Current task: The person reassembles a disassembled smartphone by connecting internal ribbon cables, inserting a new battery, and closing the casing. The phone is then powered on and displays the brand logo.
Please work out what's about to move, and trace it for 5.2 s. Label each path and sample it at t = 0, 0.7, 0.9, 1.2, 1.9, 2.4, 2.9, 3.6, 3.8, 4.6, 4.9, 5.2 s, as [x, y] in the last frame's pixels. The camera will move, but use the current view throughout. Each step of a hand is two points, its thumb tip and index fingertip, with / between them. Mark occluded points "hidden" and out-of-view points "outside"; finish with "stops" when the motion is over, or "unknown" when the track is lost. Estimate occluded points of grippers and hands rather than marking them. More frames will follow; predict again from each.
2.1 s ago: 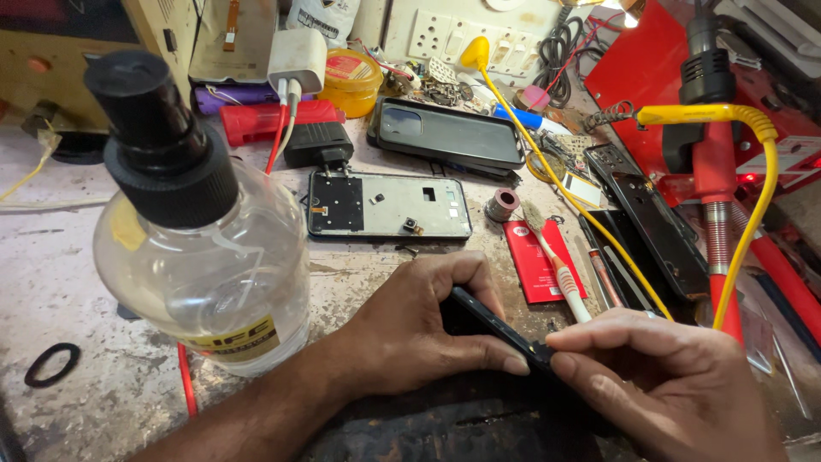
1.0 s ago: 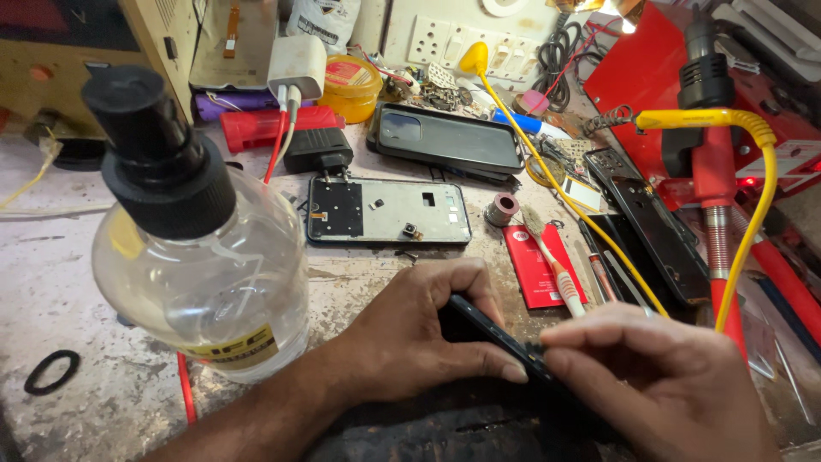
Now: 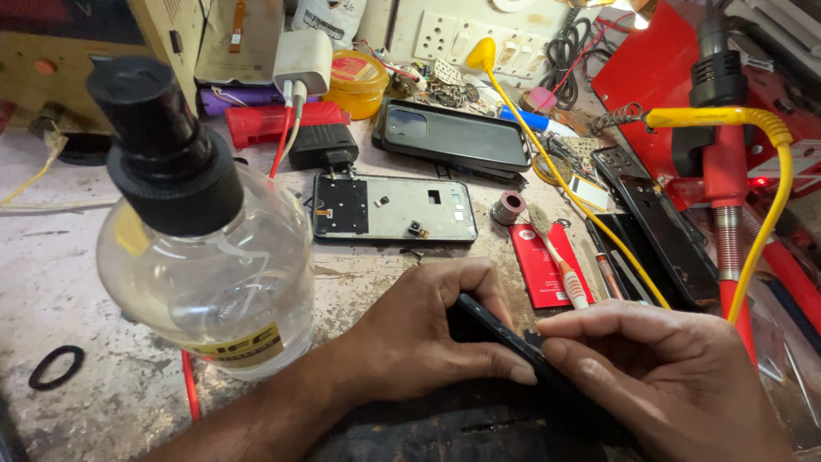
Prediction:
black smartphone body: [543, 368] [543, 371] [543, 371] [542, 371] [541, 371] [542, 373] [544, 375] [546, 376] [547, 376] [539, 374] [522, 358] [527, 359]
right hand: [568, 358]/[556, 330] [556, 347]/[543, 326] [557, 347]/[546, 325] [560, 349]/[550, 327] [559, 347]/[549, 325] [556, 354]/[547, 327] [555, 347]/[546, 327] [554, 346]/[541, 326] [554, 347]/[542, 326] [548, 366]/[532, 339] [551, 374]/[534, 345] [554, 379]/[539, 349]

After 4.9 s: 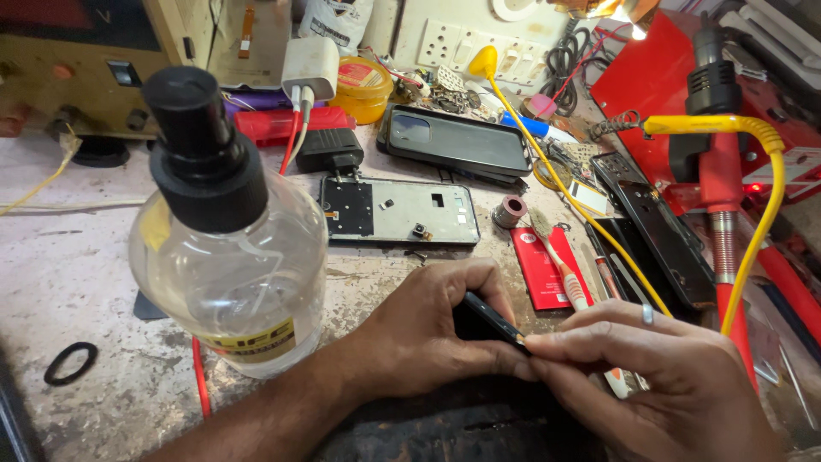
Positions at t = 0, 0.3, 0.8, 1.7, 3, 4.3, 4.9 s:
black smartphone body: [529, 357] [533, 358] [545, 367] [556, 370] [541, 356] stops
left hand: [526, 376]/[492, 332] [530, 380]/[496, 332] [532, 383]/[498, 333] [532, 364]/[503, 331] [530, 365]/[505, 332] [529, 366]/[511, 336] [527, 366]/[505, 333]
right hand: [556, 374]/[540, 344] [558, 378]/[544, 348] [560, 367]/[546, 338] [559, 344]/[553, 324] [549, 354]/[541, 326] stops

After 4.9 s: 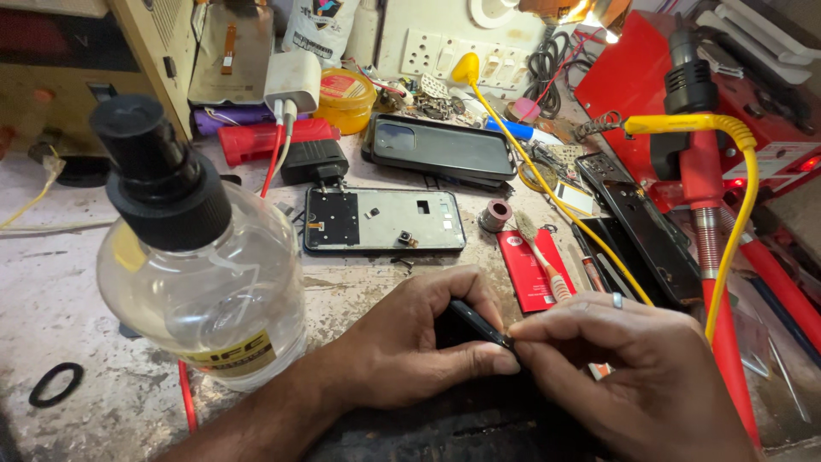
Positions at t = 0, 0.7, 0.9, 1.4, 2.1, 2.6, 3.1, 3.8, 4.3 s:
left hand: [509, 372]/[487, 339] [509, 371]/[488, 324] [510, 376]/[482, 317] stops
right hand: [534, 358]/[525, 334] [533, 331]/[522, 315] [527, 329]/[517, 315] [527, 328]/[519, 315] [526, 331]/[517, 315] [526, 333]/[517, 317] [524, 332]/[516, 317] [519, 337]/[515, 320] [525, 326]/[514, 312]

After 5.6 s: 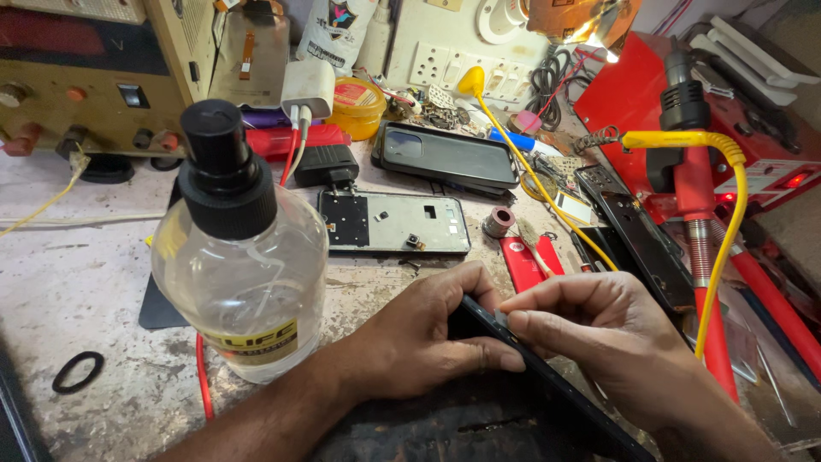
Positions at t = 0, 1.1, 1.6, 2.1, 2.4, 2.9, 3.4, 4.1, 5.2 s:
black smartphone body: [545, 375] [536, 368] [539, 368] [538, 369] [526, 363] stops
left hand: [516, 371]/[488, 320] [495, 343]/[503, 317] [490, 327]/[502, 316] [489, 329]/[498, 316] [488, 328]/[495, 316] [487, 328]/[488, 322] [478, 322]/[488, 318] stops
right hand: [521, 320]/[506, 313] [526, 339]/[517, 323] [523, 341]/[515, 325] [528, 333]/[517, 314] [521, 340]/[518, 321] stops

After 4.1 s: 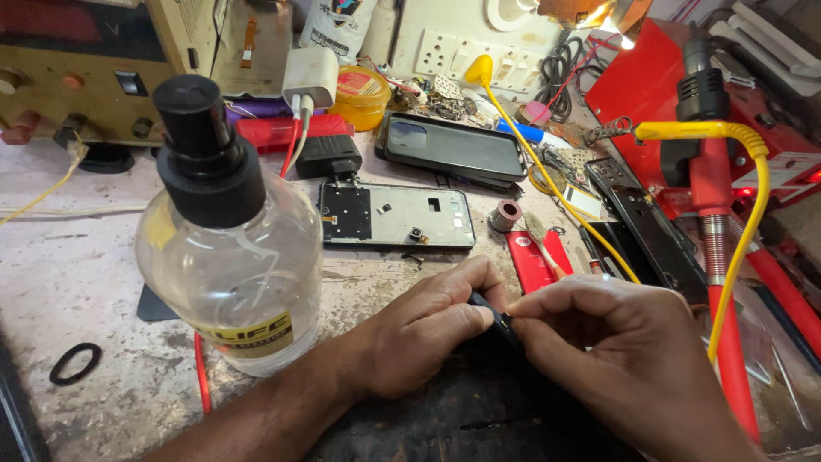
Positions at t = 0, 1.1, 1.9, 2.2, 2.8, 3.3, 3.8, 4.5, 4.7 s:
black smartphone body: [526, 363] [527, 363] [530, 362] [533, 365] [530, 364] [533, 366] [538, 371] [542, 376] [539, 378]
small razor blade piece: [505, 320] [507, 322] [502, 319] [508, 317] [503, 320] [505, 320] [540, 295] hidden hidden
left hand: [483, 319]/[494, 316] [485, 319]/[496, 315] [483, 318]/[495, 314] [484, 317]/[495, 316] [484, 319]/[495, 315] [482, 320]/[497, 316] [485, 317]/[495, 317] [504, 317]/[495, 321] [510, 317]/[494, 320]
right hand: [526, 333]/[524, 319] [524, 334]/[523, 318] [524, 338]/[523, 319] [529, 335]/[523, 313] [523, 337]/[522, 321] [525, 335]/[519, 318] [563, 332]/[518, 320] [559, 350]/[535, 348] [568, 339]/[540, 338]

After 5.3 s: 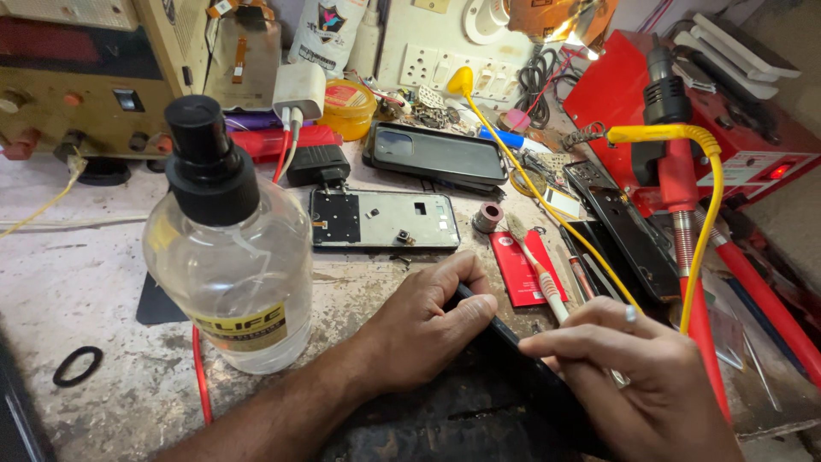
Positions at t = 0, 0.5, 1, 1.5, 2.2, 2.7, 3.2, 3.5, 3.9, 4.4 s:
black smartphone body: [523, 362] [532, 370] [519, 364] [517, 359] [532, 365] [463, 352] [456, 347] [457, 344] stops
white and orange toothbrush: [543, 276] [543, 276] [543, 276] [543, 276] [543, 276] [543, 276] [573, 250] [576, 232] [587, 243] [587, 243]
flat red card: [526, 268] [526, 268] [526, 268] [526, 268] [526, 268] [526, 268] [526, 268] [526, 268] [537, 244] [576, 330]
left hand: [491, 303]/[476, 308] [491, 302]/[474, 308] [479, 285]/[478, 300] [478, 282]/[474, 302] [500, 291]/[489, 265] [445, 258]/[452, 237] [432, 259]/[456, 234] [430, 253]/[457, 232] [430, 248]/[462, 228] [431, 250]/[468, 224]
right hand: [569, 365]/[541, 350] [519, 338]/[500, 330] [530, 381]/[526, 330] [537, 384]/[526, 328] [552, 398]/[559, 336] [566, 303]/[586, 283] [540, 281]/[565, 268] [500, 281]/[548, 260] [542, 252]/[551, 263] [590, 344]/[586, 313]

